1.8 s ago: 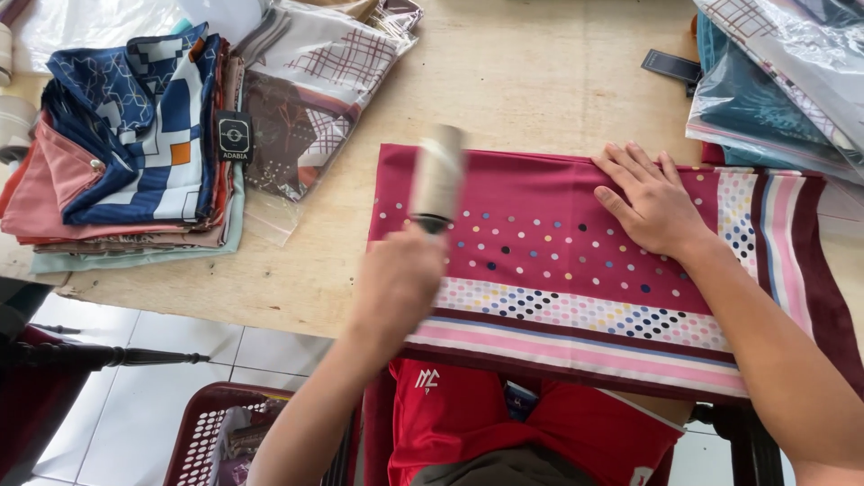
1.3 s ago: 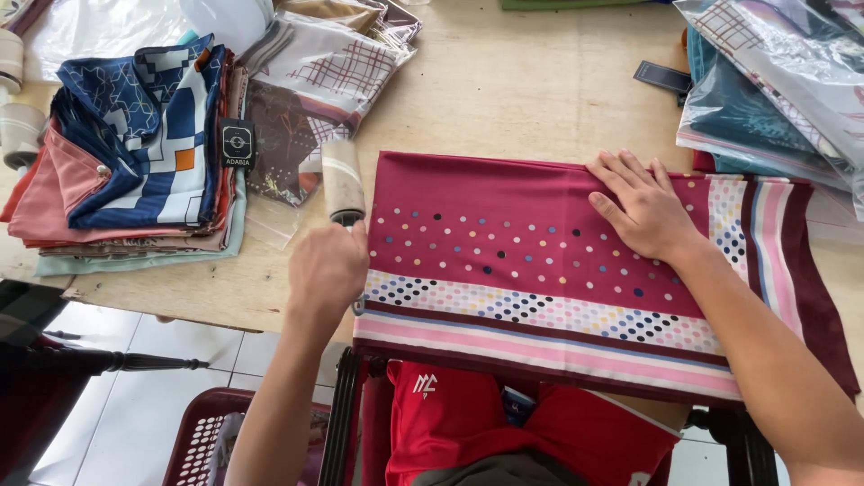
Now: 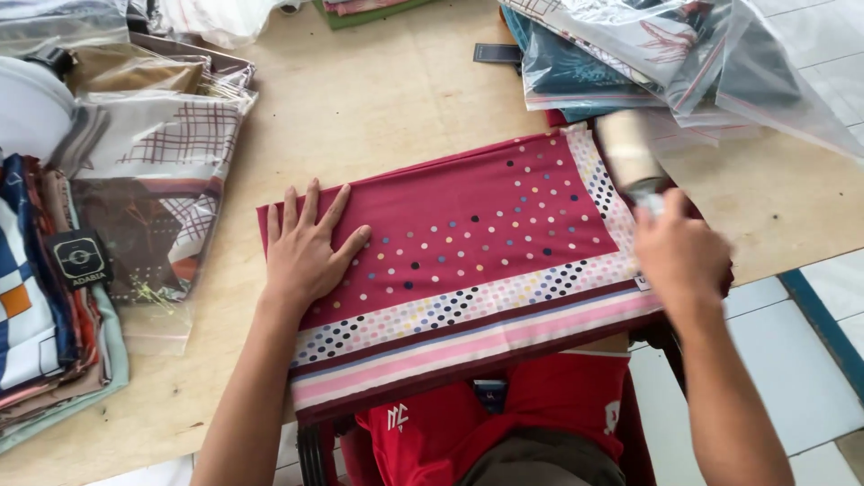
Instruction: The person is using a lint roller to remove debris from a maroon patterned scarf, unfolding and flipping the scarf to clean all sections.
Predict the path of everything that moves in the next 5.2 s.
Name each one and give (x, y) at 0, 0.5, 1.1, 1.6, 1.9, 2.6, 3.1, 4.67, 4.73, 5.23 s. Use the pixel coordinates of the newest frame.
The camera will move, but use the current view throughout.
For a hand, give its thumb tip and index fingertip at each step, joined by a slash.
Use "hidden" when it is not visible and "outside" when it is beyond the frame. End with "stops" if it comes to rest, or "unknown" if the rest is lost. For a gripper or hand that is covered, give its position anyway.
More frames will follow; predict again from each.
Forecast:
beige lint roller with grey handle: (635, 162) (538, 216) (592, 237) (532, 305) (710, 253) (678, 267) (706, 262) (696, 259) (592, 283) (663, 234)
right hand: (640, 209)/(663, 215) (567, 265)/(587, 261) (609, 298)/(637, 294) (583, 355)/(601, 350) (710, 316)/(736, 326) (689, 328)/(707, 332) (709, 326)/(733, 335) (697, 334)/(685, 332) (645, 350)/(646, 338) (680, 311)/(700, 301)

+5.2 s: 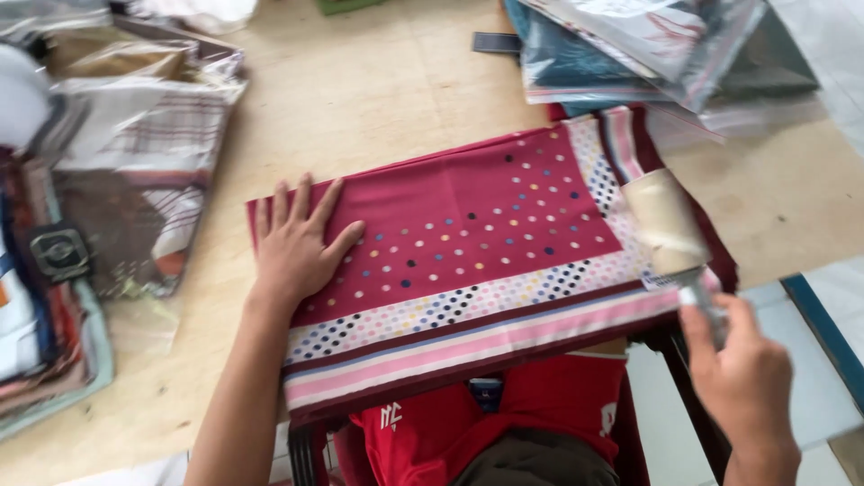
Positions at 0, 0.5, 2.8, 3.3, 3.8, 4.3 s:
beige lint roller with grey handle: (671, 235) (650, 208) hidden (529, 190) (707, 125) (513, 199)
right hand: (688, 315)/(708, 305) (658, 271)/(668, 259) unknown

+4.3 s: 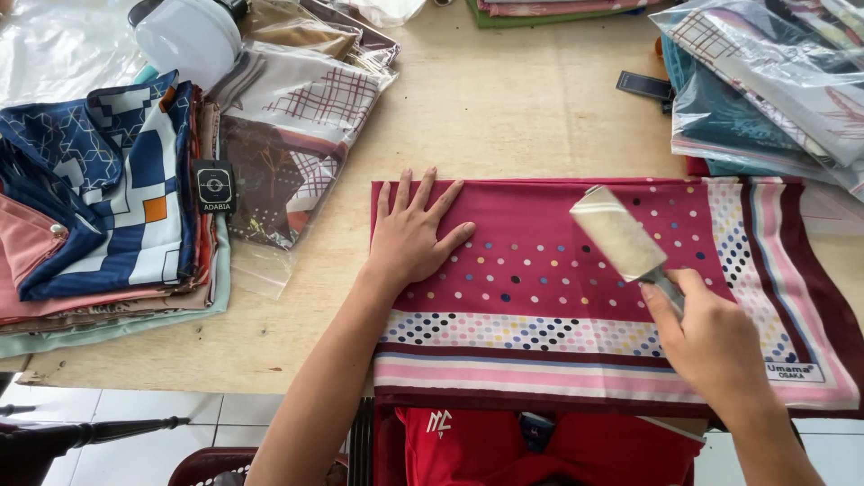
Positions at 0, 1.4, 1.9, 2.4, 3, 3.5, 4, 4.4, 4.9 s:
beige lint roller with grey handle: (626, 246) (527, 375) (587, 421) (662, 408) (792, 380) (863, 382) (785, 196) (762, 177) (673, 177)
left hand: (472, 225)/(461, 179) (447, 221)/(453, 183) (444, 218)/(448, 180) (442, 219)/(446, 182) (444, 219)/(448, 183) (448, 221)/(451, 183) (593, 389)/(637, 341) (593, 381)/(635, 337) (588, 380)/(631, 335)
right hand: (653, 293)/(671, 287) (586, 389)/(577, 367) (651, 409)/(637, 388) (727, 402)/(711, 375) (854, 410)/(843, 386) outside (840, 217)/(848, 181) (815, 201)/(818, 170) (719, 202)/(720, 176)

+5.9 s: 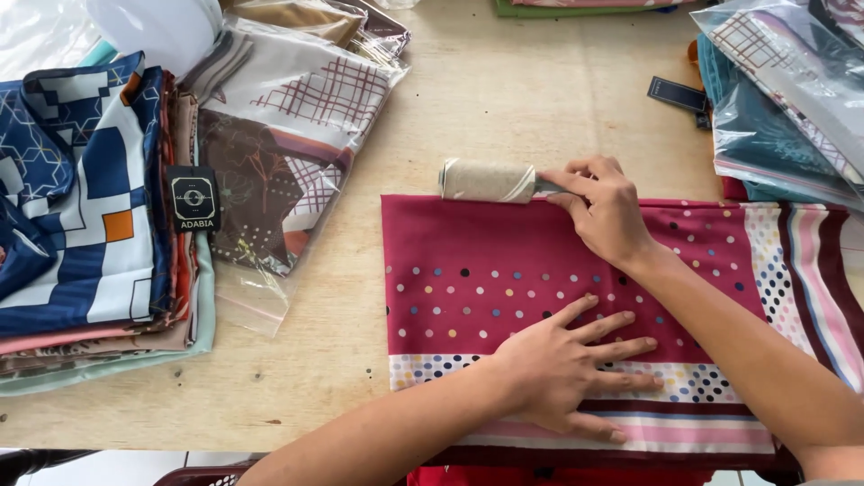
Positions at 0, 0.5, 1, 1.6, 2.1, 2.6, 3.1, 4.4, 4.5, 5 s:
beige lint roller with grey handle: (499, 182) (450, 182) (431, 176) (395, 236) (435, 114) (400, 191) (415, 260) (328, 401) (311, 401) (491, 230)
left hand: (622, 437)/(665, 383) (622, 436)/(665, 382) (622, 437)/(665, 382) (621, 438)/(667, 386) (640, 341)/(601, 343) (416, 267)/(386, 295) (419, 315)/(398, 348) (340, 475)/(334, 479) (323, 476)/(349, 461) (528, 340)/(526, 306)
right hand: (548, 199)/(541, 176) (503, 197)/(492, 176) (488, 191)/(476, 172) (440, 207)/(427, 193) (470, 171)/(466, 154) (454, 194)/(438, 198) (459, 183)/(447, 180) (456, 183)/(447, 177) (458, 181)/(455, 166) (559, 317)/(491, 328)

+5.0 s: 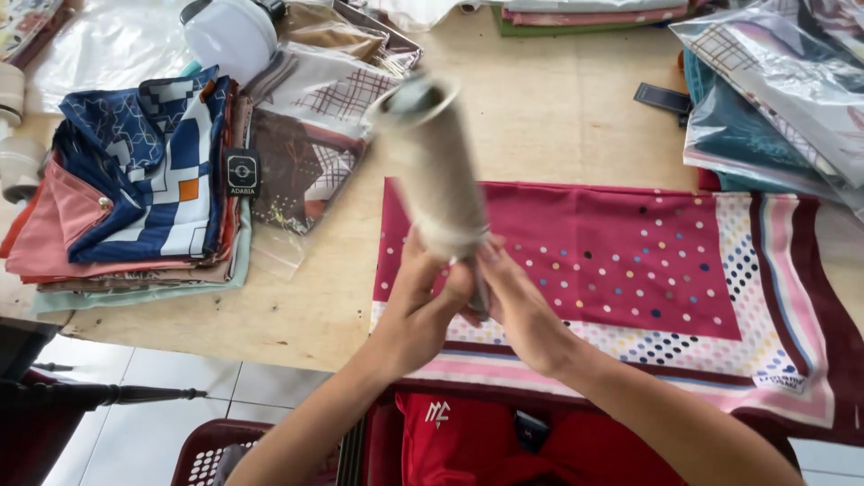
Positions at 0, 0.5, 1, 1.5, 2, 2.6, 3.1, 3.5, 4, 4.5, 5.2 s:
beige lint roller with grey handle: (437, 182) (417, 361) (458, 374) (557, 384) (682, 407) (819, 402) outside outside (832, 301) outside (853, 265)
left hand: (464, 270)/(473, 252) (415, 243)/(430, 206) (415, 242)/(432, 206) (420, 243)/(435, 208) (416, 241)/(434, 203) (415, 239)/(433, 201) (415, 239)/(431, 202) (415, 238)/(433, 201) (415, 240)/(433, 202) (419, 239)/(431, 195) (415, 205)/(404, 171)
right hand: (481, 246)/(438, 262) (477, 366)/(474, 341) (523, 376)/(514, 355) (627, 381)/(614, 362) (765, 388)/(739, 365) outside outside outside (855, 372)/outside outside (791, 346)/(846, 357)

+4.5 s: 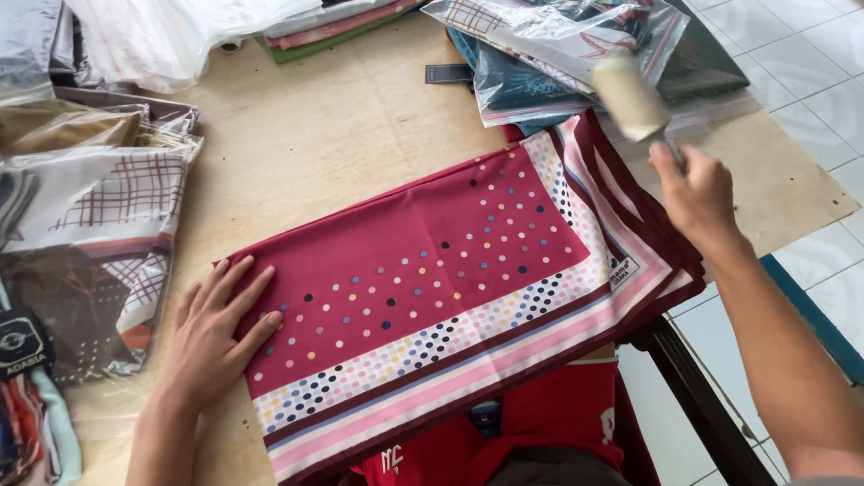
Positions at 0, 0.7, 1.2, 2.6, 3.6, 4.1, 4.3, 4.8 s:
beige lint roller with grey handle: (636, 108) (638, 165) (700, 130) (811, 1) (733, 161) (548, 103) (542, 52) (454, 245)
maroon polka-dot scarf with striped border: (456, 288) (452, 295) (452, 297) (315, 44) (460, 301) stops
left hand: (275, 316)/(269, 263) (256, 282)/(230, 249) (254, 284)/(230, 250) outside outside/(307, 480) (299, 390)/(301, 359) (299, 383)/(297, 367) (320, 303)/(308, 253)
right hand: (653, 146)/(661, 172) (629, 249)/(666, 238) (667, 221)/(696, 218) (755, 21)/outside (702, 267)/(734, 251) (582, 152)/(593, 147) (557, 115)/(586, 79) (485, 290)/(514, 287)

